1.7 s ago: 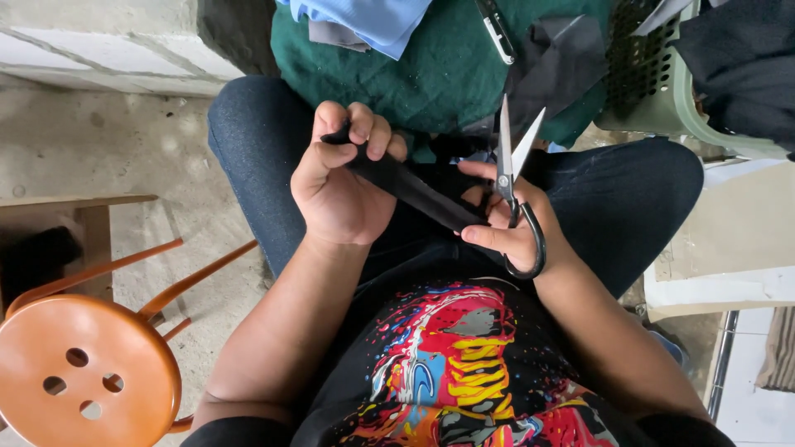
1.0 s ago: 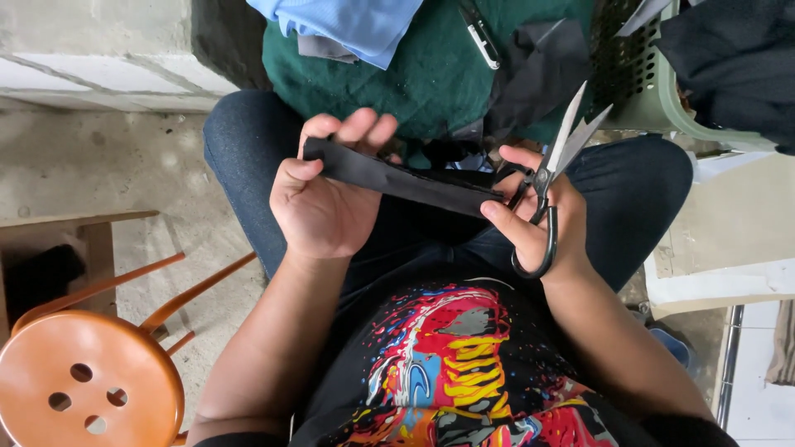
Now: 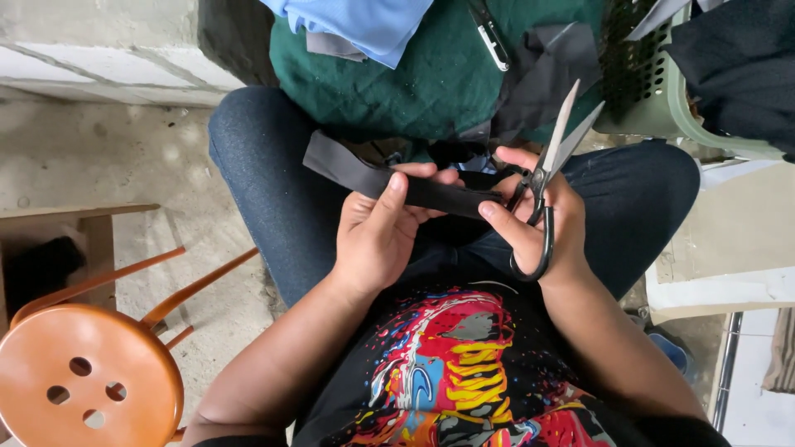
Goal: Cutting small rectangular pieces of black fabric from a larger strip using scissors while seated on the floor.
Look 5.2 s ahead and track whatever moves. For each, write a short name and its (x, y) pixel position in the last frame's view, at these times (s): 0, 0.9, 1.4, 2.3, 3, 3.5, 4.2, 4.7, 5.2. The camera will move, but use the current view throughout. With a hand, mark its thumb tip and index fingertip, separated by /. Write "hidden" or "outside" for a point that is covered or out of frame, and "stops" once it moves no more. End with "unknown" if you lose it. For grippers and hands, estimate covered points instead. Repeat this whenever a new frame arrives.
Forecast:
black fabric strip: (404, 187) (425, 178) (422, 179) (404, 188) (405, 185) (407, 179) (441, 211) (452, 224) (465, 206)
large black-handled scissors: (539, 181) (576, 181) (567, 179) (545, 178) (559, 172) (567, 170) (513, 203) (501, 208) (546, 193)
left hand: (397, 178)/(431, 164) (356, 160)/(371, 134) (424, 188)/(420, 159) (451, 188)/(443, 159) (430, 179)/(437, 159) (325, 162)/(390, 135) (409, 184)/(336, 109) (458, 230)/(466, 224) (457, 213)/(466, 213)
right hand: (485, 205)/(506, 155) (516, 199)/(544, 150) (506, 203)/(534, 152) (482, 216)/(507, 154) (499, 195)/(531, 144) (506, 192)/(535, 139) (475, 218)/(479, 173) (474, 225)/(470, 179) (480, 218)/(513, 152)

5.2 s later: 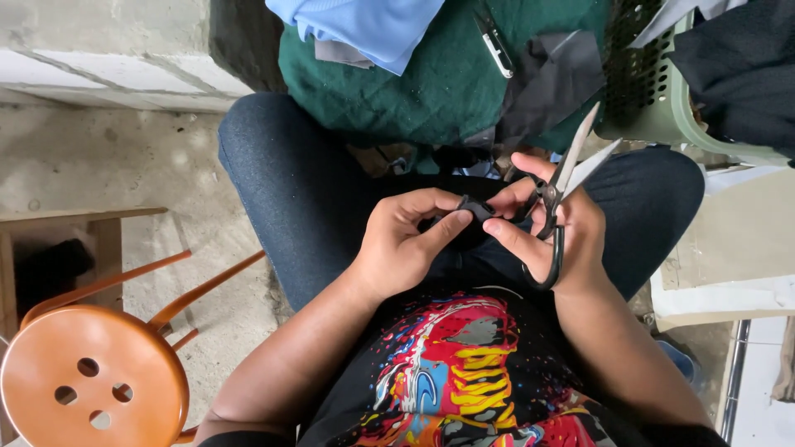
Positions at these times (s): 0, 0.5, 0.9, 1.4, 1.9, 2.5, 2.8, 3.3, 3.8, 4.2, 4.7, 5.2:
large black-handled scissors: (550, 199) (554, 198) (557, 192) (551, 202) (538, 206) (540, 189) (536, 183) (533, 186) (539, 184) (536, 183) (530, 189) (533, 192)
left hand: (462, 218)/(470, 218) (466, 215)/(476, 216) (460, 212)/(466, 199) (465, 205)/(480, 209) (453, 211)/(466, 208) (460, 205)/(470, 205) (455, 200)/(466, 194) (454, 209)/(458, 165) (460, 234)/(463, 180) (460, 227)/(461, 189) (452, 208)/(458, 204) (451, 205)/(458, 203)
right hand: (484, 223)/(517, 157) (488, 219)/(519, 162) (496, 214)/(527, 159) (488, 215)/(523, 167) (482, 209)/(515, 170) (481, 209)/(512, 160) (478, 211)/(506, 160) stops

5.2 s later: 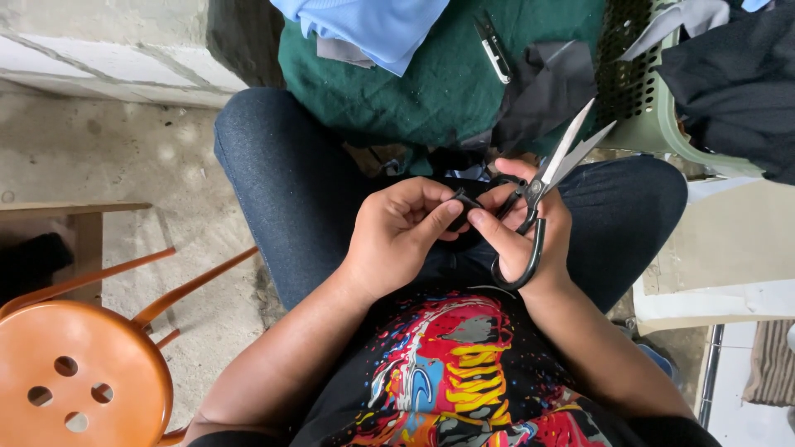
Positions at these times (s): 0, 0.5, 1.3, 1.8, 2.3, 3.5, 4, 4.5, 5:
large black-handled scissors: (534, 194) (535, 196) (525, 197) (522, 194) (528, 191) (527, 193) (524, 194) (517, 194) (528, 195)
left hand: (454, 205)/(460, 203) (454, 207)/(459, 205) (450, 211)/(454, 212) (452, 216)/(456, 215) (453, 246)/(462, 206) (452, 246)/(455, 223) (453, 236)/(452, 224) (450, 220)/(454, 220) (452, 217)/(458, 220)
right hand: (475, 215)/(505, 163) (477, 217)/(505, 166) (470, 223)/(493, 172) (470, 225)/(489, 173) (476, 222)/(498, 170) (471, 223)/(495, 171) (471, 225)/(494, 172) (465, 234)/(484, 174) (474, 221)/(491, 174)

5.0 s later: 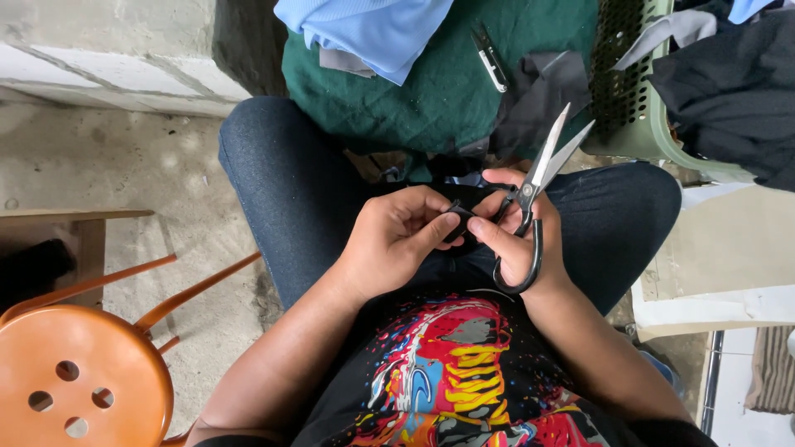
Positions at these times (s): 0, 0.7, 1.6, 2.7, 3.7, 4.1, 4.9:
black fabric strip: (457, 217) (458, 217) (459, 216) (458, 226) (451, 233) stops
left hand: (451, 217)/(457, 220) (448, 216)/(453, 218) (449, 218)/(454, 219) (459, 236)/(456, 219) (455, 240)/(465, 234) (454, 240)/(464, 233) (449, 245)/(460, 237)

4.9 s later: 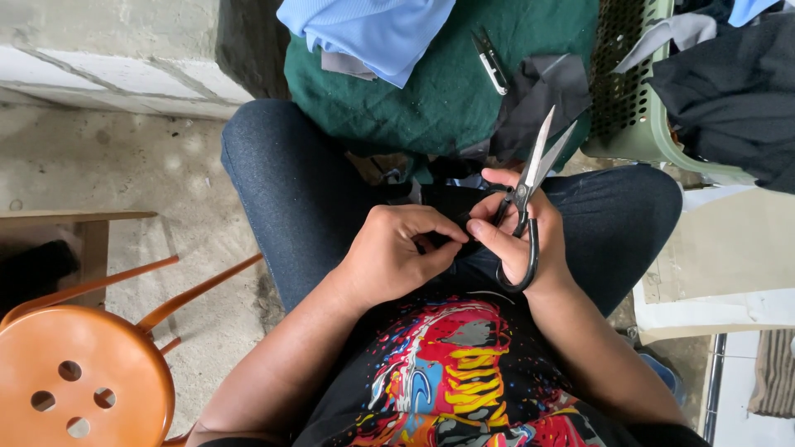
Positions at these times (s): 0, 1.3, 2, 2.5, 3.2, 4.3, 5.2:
black fabric strip: (450, 237) (449, 231) (451, 222) (456, 219) (457, 222) (459, 215) (442, 207)
large black-handled scissors: (520, 199) (515, 196) (507, 196) (515, 194) (520, 197) (521, 199) (491, 249)
left hand: (449, 247)/(460, 239) (446, 247)/(458, 241) (442, 238)/(453, 229) (448, 241)/(454, 234) (445, 229)/(454, 222) (450, 235)/(459, 228) (444, 223)/(449, 216)
right hand: (474, 228)/(491, 176) (466, 237)/(481, 178) (464, 235)/(480, 177) (469, 226)/(476, 181) (475, 221)/(485, 178) (478, 219)/(489, 177) (479, 323)/(466, 238)

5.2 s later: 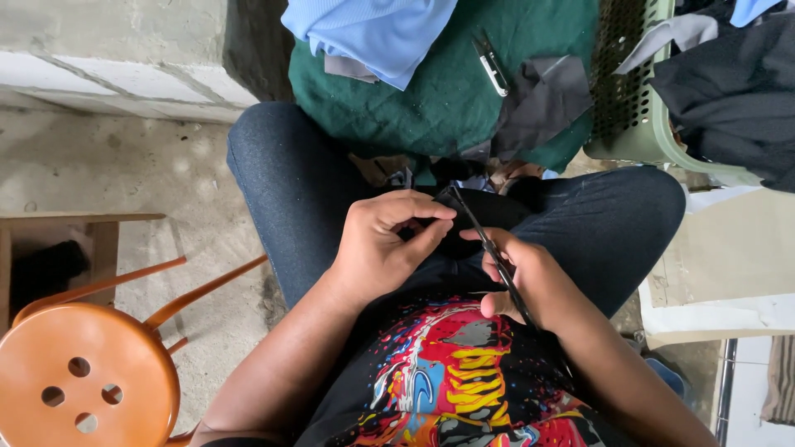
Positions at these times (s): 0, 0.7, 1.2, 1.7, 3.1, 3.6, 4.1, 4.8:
left hand: (443, 222)/(449, 215) (448, 232)/(455, 224) (445, 224)/(452, 212) (436, 216)/(419, 173) stops
right hand: (478, 321)/(466, 238) (450, 321)/(472, 231) (487, 309)/(460, 242) (479, 309)/(459, 237) (466, 307)/(459, 243) (467, 303)/(459, 238) (465, 306)/(456, 238) (457, 303)/(452, 241)

